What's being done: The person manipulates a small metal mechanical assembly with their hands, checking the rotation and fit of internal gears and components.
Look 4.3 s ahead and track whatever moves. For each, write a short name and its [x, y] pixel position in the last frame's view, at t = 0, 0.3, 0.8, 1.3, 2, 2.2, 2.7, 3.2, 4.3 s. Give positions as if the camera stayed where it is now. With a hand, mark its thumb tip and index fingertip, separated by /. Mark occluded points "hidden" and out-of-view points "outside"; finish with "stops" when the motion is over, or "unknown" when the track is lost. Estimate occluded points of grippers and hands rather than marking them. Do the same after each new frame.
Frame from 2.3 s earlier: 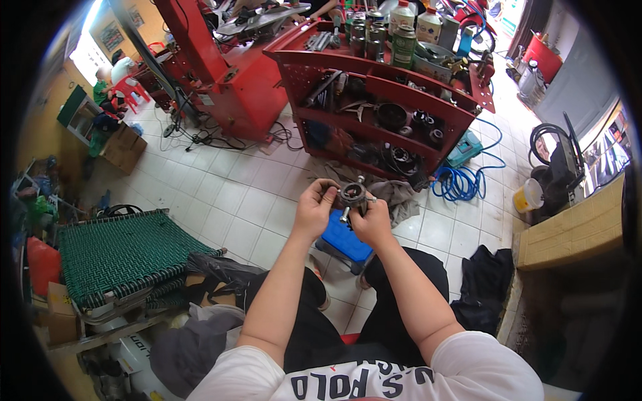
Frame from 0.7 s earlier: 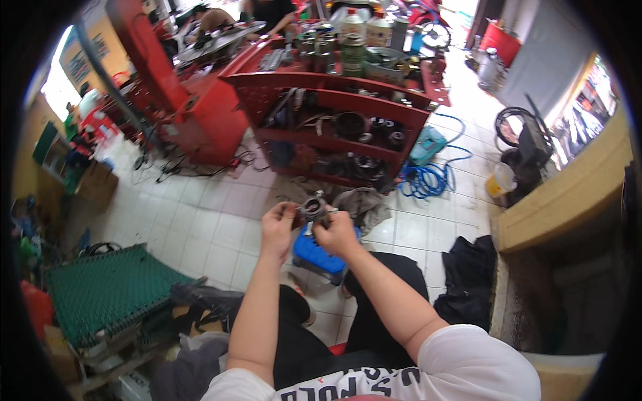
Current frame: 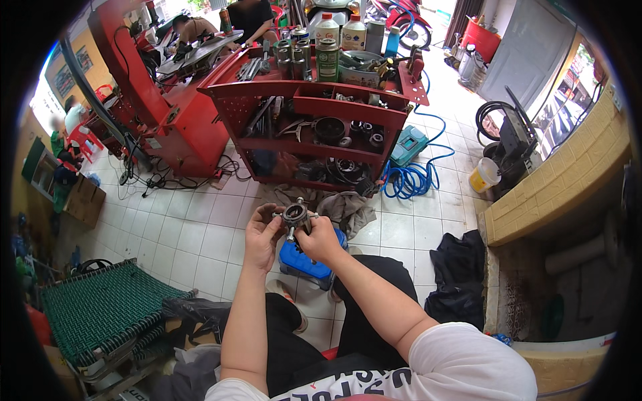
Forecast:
right hand: [294, 229]/[292, 220] [294, 229]/[291, 221] [295, 227]/[293, 222] [297, 226]/[296, 223] [297, 226]/[297, 225] [296, 227]/[296, 225] [299, 224]/[300, 228] stops

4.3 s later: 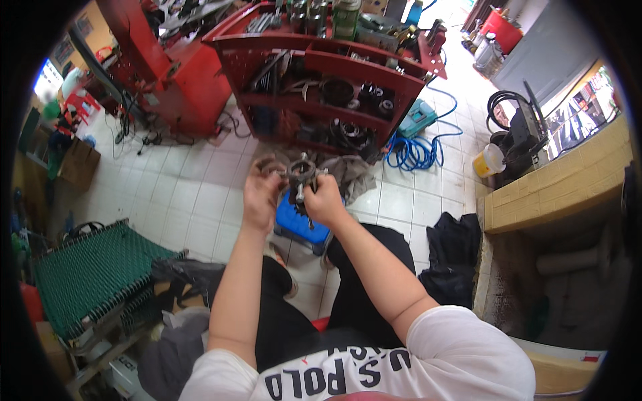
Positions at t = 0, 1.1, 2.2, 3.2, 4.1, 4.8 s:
metal bearing puller with bolts: [302, 174] [294, 196] [293, 196] [293, 191] [295, 190] [306, 170]
left hand: [272, 172]/[272, 158] [268, 165]/[292, 165] [272, 170]/[286, 167] [278, 178]/[291, 164] [281, 174]/[291, 163] [298, 184]/[291, 174]
right hand: [302, 185]/[303, 191] [294, 203]/[296, 205] [296, 206]/[292, 207] [298, 201]/[299, 205] [298, 199]/[300, 204] [304, 176]/[306, 180]

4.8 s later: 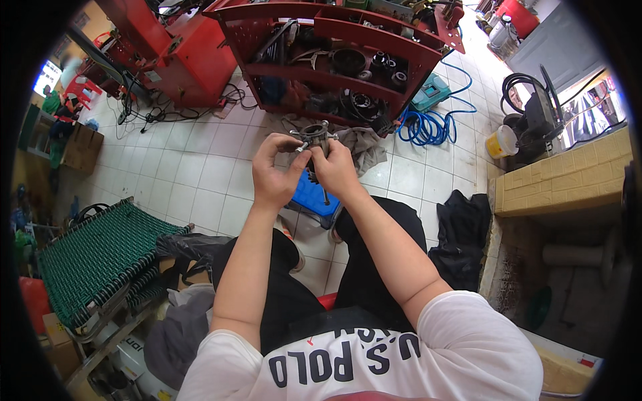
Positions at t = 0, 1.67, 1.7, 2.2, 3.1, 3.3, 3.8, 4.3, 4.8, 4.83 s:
left hand: [306, 153]/[298, 143] [304, 143]/[295, 133] [305, 141]/[294, 132] [296, 143]/[287, 139] [300, 148]/[287, 130] [301, 141]/[289, 130] [299, 147]/[284, 133] [304, 146]/[287, 130] [296, 146]/[280, 126] [296, 147]/[280, 126]
right hand: [312, 145]/[314, 149] [311, 148]/[315, 143] [312, 149]/[315, 143] [307, 154]/[313, 150] [302, 157]/[307, 154] stops

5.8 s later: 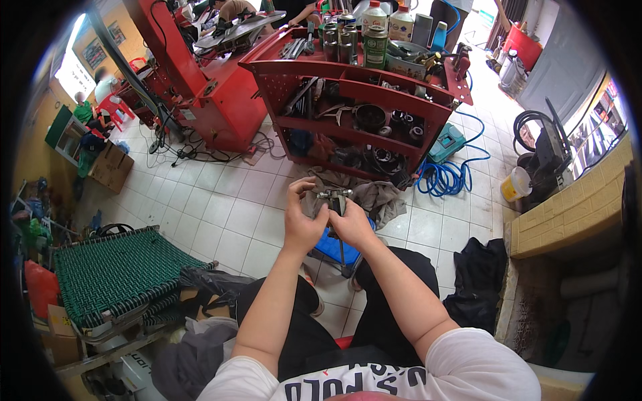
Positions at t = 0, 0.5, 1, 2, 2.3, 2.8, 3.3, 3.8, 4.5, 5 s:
metal bearing puller with bolts: [335, 202] [335, 202] [340, 203] [335, 203] [335, 203] [336, 203] [334, 205] [342, 199] [324, 193] [313, 188]
left hand: [324, 202]/[314, 185] [320, 205]/[314, 188] [245, 187]/[278, 164] [326, 200]/[319, 192] [325, 200]/[322, 190] [323, 200]/[321, 188] [323, 200]/[322, 185] [334, 219]/[322, 199] [330, 215]/[327, 197] [322, 206]/[308, 188]
right hand: [328, 210]/[333, 205] [328, 210]/[332, 207] [333, 204]/[332, 207] [327, 212]/[332, 208] [326, 211]/[333, 208] [324, 211]/[326, 209] [324, 211]/[323, 215] [333, 199]/[335, 194] [319, 210]/[322, 193] [331, 199]/[334, 191]

